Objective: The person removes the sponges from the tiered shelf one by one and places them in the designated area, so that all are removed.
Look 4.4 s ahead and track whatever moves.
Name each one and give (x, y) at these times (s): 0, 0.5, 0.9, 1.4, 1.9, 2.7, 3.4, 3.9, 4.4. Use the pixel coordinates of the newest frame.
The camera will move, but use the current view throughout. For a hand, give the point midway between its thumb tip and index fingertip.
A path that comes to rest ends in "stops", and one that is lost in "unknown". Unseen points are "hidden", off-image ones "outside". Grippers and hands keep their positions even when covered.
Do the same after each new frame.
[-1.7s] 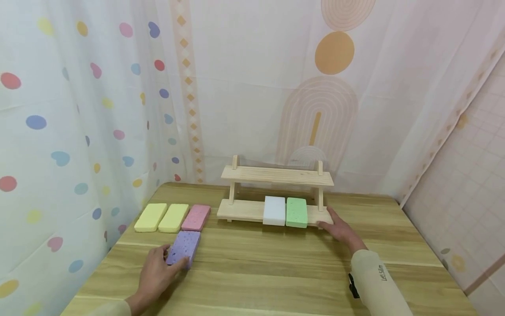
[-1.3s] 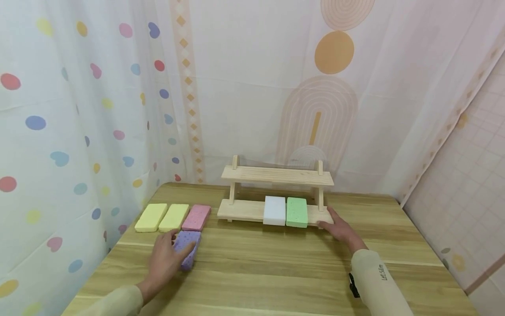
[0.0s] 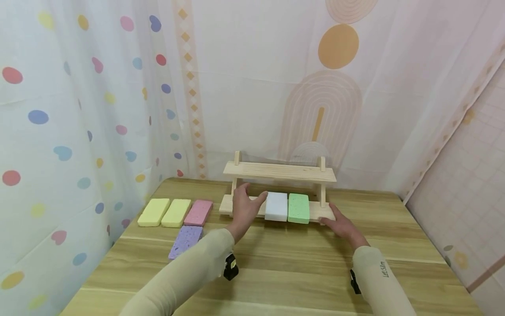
white sponge: (277, 205) (277, 205) (277, 205) (277, 205) (277, 204) (273, 203) (261, 204) (256, 207) (242, 209)
left hand: (247, 187) (255, 190) (260, 196) (265, 205) (266, 208) (261, 209) (249, 211) (242, 213) (229, 215)

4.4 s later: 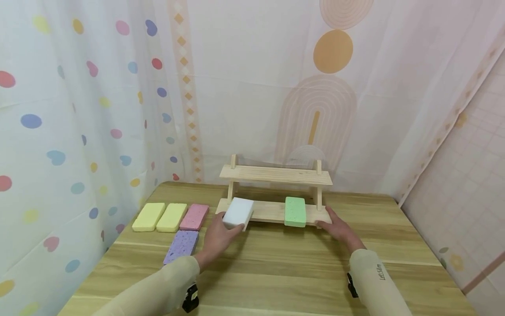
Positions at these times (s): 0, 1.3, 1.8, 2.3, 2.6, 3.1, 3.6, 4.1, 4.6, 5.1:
white sponge: (238, 212) (186, 223) (162, 229) (155, 241) stops
left hand: (225, 219) (173, 230) (149, 236) (142, 248) (143, 250) (139, 247) (140, 236) (160, 225) (186, 213) (213, 206)

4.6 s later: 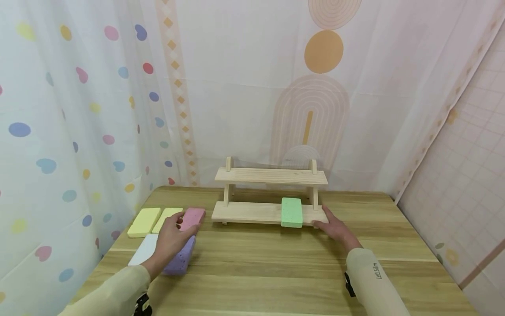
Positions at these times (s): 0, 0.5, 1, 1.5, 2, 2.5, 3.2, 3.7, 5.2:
green sponge: (292, 212) (292, 212) (292, 212) (292, 212) (292, 212) (291, 211) (291, 210) (289, 210) (256, 215)
left hand: (182, 217) (208, 209) (233, 207) (255, 208) (269, 212) (279, 216) (282, 217) (277, 215) (242, 219)

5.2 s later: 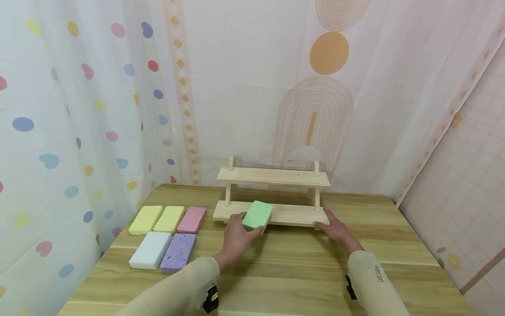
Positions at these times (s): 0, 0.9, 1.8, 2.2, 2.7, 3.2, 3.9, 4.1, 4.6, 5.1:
green sponge: (257, 215) (210, 208) (167, 220) (146, 224) (129, 232) (126, 242) (132, 250) stops
left hand: (244, 219) (197, 212) (152, 225) (127, 230) (109, 237) (104, 245) (106, 242) (107, 239) (118, 230) (141, 218)

